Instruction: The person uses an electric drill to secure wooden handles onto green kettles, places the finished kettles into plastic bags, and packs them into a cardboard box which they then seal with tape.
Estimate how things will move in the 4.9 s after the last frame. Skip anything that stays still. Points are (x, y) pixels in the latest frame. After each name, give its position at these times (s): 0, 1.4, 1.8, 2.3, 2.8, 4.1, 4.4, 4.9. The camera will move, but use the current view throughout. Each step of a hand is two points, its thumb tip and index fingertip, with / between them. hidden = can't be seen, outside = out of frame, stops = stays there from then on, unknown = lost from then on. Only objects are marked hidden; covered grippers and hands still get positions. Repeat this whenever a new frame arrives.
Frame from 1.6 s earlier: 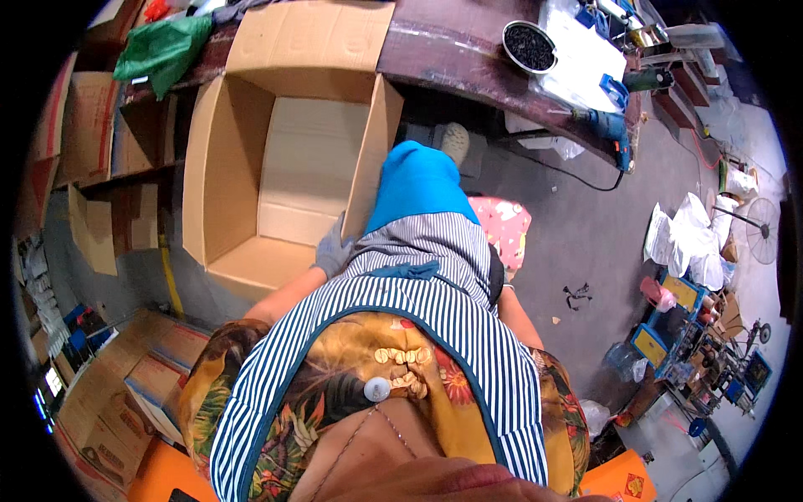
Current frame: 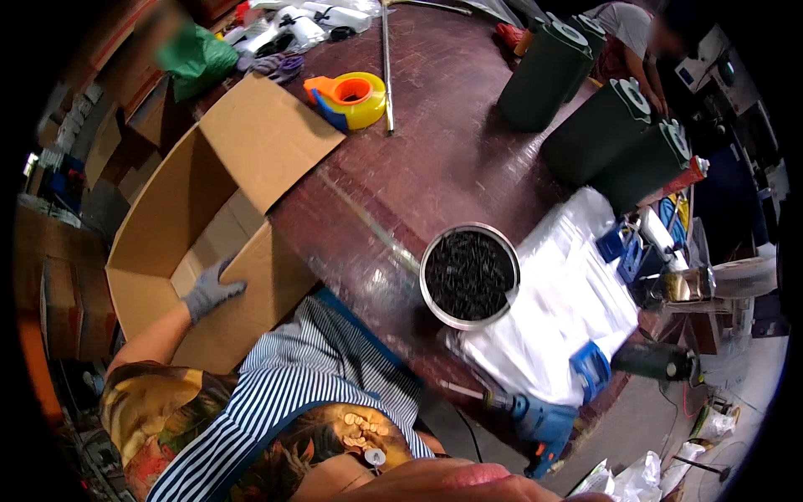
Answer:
L-shaped metal rod: (386, 50) (399, 107) (456, 62) (454, 98) (396, 138) (373, 92) (370, 52) (285, 169)
green kettle with wooden handle: (642, 167) (642, 167) (642, 167) (642, 167) (636, 169) (680, 181) (656, 376) (478, 434)
green kettle with wooden handle: (543, 78) (543, 78) (543, 78) (542, 73) (483, 94) (406, 190) stops
green kettle with wooden handle: (596, 132) (596, 132) (596, 132) (596, 132) (574, 131) (499, 210) stops
green kettle with wooden handle: (586, 48) (586, 48) (586, 48) (586, 48) (533, 39) (466, 64) stops
left hand: (241, 286)/(231, 262) (396, 149)/(395, 142) (460, 95)/(460, 98) (427, 121)/(435, 115) (364, 179)/(366, 181) (371, 122)/(375, 128) (378, 75)/(383, 81) (329, 118)/(331, 79)
right hand: (417, 400)/(415, 406) (439, 425)/(438, 429) (436, 425)/(435, 430) (427, 434)/(424, 441) (449, 452)/(449, 438) (725, 191)/(756, 193) unknown

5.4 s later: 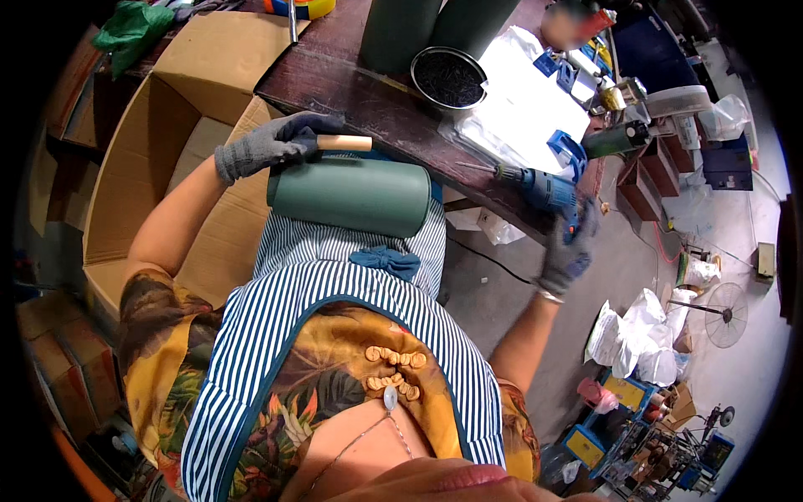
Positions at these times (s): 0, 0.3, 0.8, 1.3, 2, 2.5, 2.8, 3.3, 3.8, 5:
green kettle with wooden handle: (351, 192) (373, 198) (374, 201) (374, 201) (374, 201) (374, 201) (374, 201) (374, 201) (368, 207) (374, 212)
blue electric drill: (548, 192) (541, 202) (490, 203) (490, 205) (492, 204) (492, 204) (493, 203) (494, 206) (514, 227) (502, 217)
left hand: (313, 147)/(333, 130) (352, 137)/(363, 122) (440, 94)/(441, 81) (379, 93)/(381, 85) (385, 109)/(381, 104) (388, 111)/(388, 112) (387, 109)/(387, 102) (374, 105)/(371, 86) (363, 146)/(374, 124) (364, 146)/(379, 122)
right hand: (552, 214)/(579, 203) (542, 245)/(568, 238) (491, 247)/(525, 237) (486, 248)/(515, 242) (485, 246)/(514, 241) (485, 246)/(514, 241) (485, 246)/(513, 240) (486, 243)/(522, 237) (513, 263)/(543, 248) (504, 253)/(534, 234)

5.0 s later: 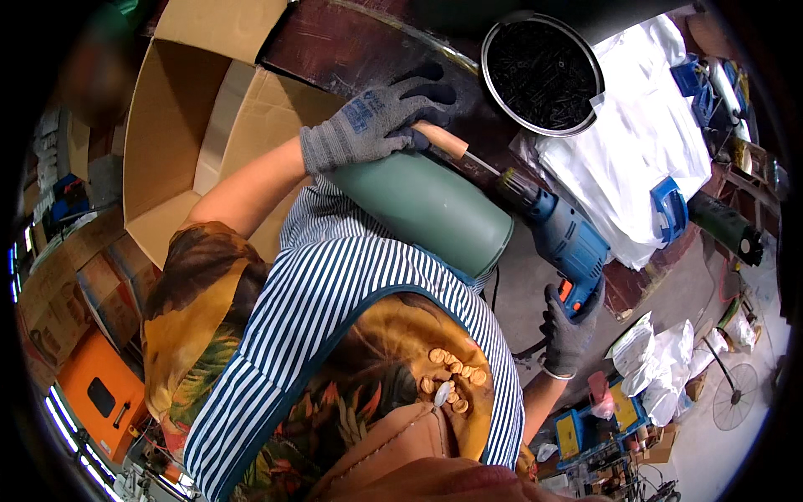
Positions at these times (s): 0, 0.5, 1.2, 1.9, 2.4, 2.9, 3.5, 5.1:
green kettle with wooden handle: (424, 207) (410, 214) (424, 216) (388, 180) (438, 185) (461, 170) (445, 189) (445, 189)
blue electric drill: (568, 242) (548, 254) (553, 249) (618, 254) (611, 290) stops
clear plastic bag: hidden hidden hidden hidden hidden (625, 120) (640, 138) (456, 153)
left hand: (417, 139)/(442, 107) (425, 126)/(444, 124) (433, 173)/(443, 137) (432, 245)/(441, 234) (475, 266)/(486, 257) (490, 266)/(503, 261) (629, 178)/(641, 151) (367, 226)/(375, 210)
right hand: (552, 290)/(594, 275) (540, 290)/(586, 277) (540, 281)/(598, 270) (600, 283)/(644, 285) (627, 302)/(652, 302) (643, 154)/(642, 148) (686, 202)/(686, 189) (479, 262)/(486, 254)

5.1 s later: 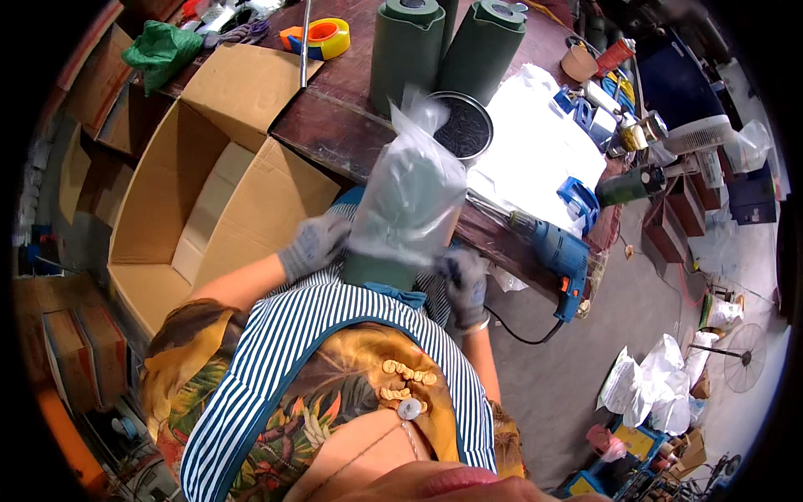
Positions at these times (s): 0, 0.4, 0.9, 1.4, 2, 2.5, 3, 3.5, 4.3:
green kettle with wooden handle: (401, 220) (396, 217) (370, 223) (247, 174) (256, 177) (251, 177) (245, 176) (237, 175) (237, 175)
green kettle with wooden handle: (405, 56) (405, 56) (405, 56) (405, 56) (405, 56) (405, 56) (355, 95) (363, 120) (394, 238)
blue electric drill: (560, 252) (560, 252) (560, 252) (560, 252) (560, 252) (560, 252) (558, 249) (544, 250) (521, 257)
clear plastic bag: (408, 188) (397, 211) (365, 226) (242, 174) (251, 175) (247, 175) (243, 175) stops
left hand: (343, 246)/(350, 229) (308, 268)/(329, 255) (388, 193)/(423, 169) (171, 182)/(170, 138) (280, 182)/(279, 175) (396, 49)/outside (374, 61)/(387, 29) (378, 95)/(389, 37) (337, 190)/(336, 176)
right hand: (440, 266)/(444, 258) (447, 215)/(458, 199) (397, 246)/(425, 205) (436, 264)/(434, 240) (442, 253)/(449, 233) (435, 250)/(444, 225) (550, 292)/(587, 284) (530, 296)/(571, 290) (511, 307)/(553, 295)

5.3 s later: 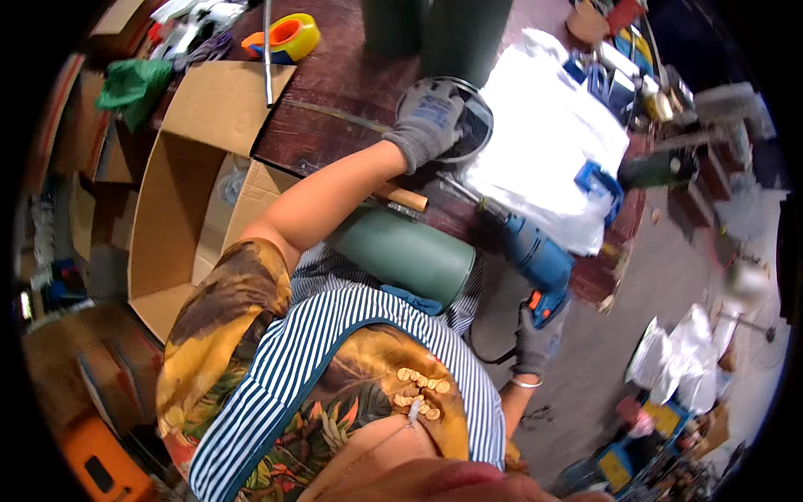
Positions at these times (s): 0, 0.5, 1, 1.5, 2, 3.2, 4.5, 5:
blue electric drill: (537, 255) (523, 226) (524, 215) (543, 260) (546, 262) (524, 259) (537, 282) (527, 282)
left hand: (480, 140)/(470, 121) (502, 127)/(496, 117) (505, 129)/(500, 123) (481, 124)/(485, 116) (447, 91)/(452, 86) (423, 156)/(430, 149) (395, 202)/(408, 180) (383, 162)/(398, 159)
right hand: (525, 313)/(568, 302) (500, 240)/(537, 212) (506, 247)/(543, 221) (527, 307)/(572, 299) (531, 309)/(573, 302) (507, 311)/(553, 300) (532, 336)/(569, 315) (521, 332)/(566, 306)

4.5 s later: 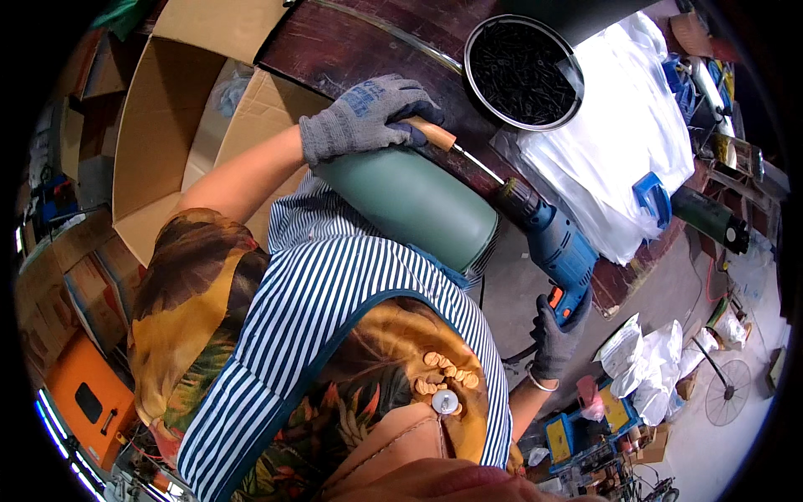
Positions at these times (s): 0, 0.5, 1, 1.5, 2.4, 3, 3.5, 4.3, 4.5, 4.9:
green kettle with wooden handle: (412, 205) (405, 198) (410, 213) (421, 214) (433, 159) (430, 215) (430, 215) (430, 215) (420, 240) (149, 143)
blue electric drill: (560, 248) (551, 249) (548, 259) (553, 233) (600, 242) (590, 288) stops
clear plastic bag: hidden hidden hidden hidden hidden (626, 137) (582, 119) (449, 217) (433, 220) (144, 145)
left hand: (419, 135)/(437, 110) (410, 87)/(428, 85) (422, 109)/(438, 117) (438, 165)/(446, 123) (478, 230)/(476, 224) (603, 166)/(600, 139) (549, 38)/(559, 36) (521, 184)/(576, 182) (492, 215)/(515, 209) (124, 135)/(125, 113)
right hand: (542, 302)/(582, 287) (533, 297)/(582, 279) (535, 301)/(578, 290) (537, 279)/(586, 265) (603, 273)/(641, 263) (653, 157)/(651, 144) (633, 184)/(612, 180) (450, 301)/(456, 284) (466, 293)/(472, 273) (475, 229)/(473, 207)

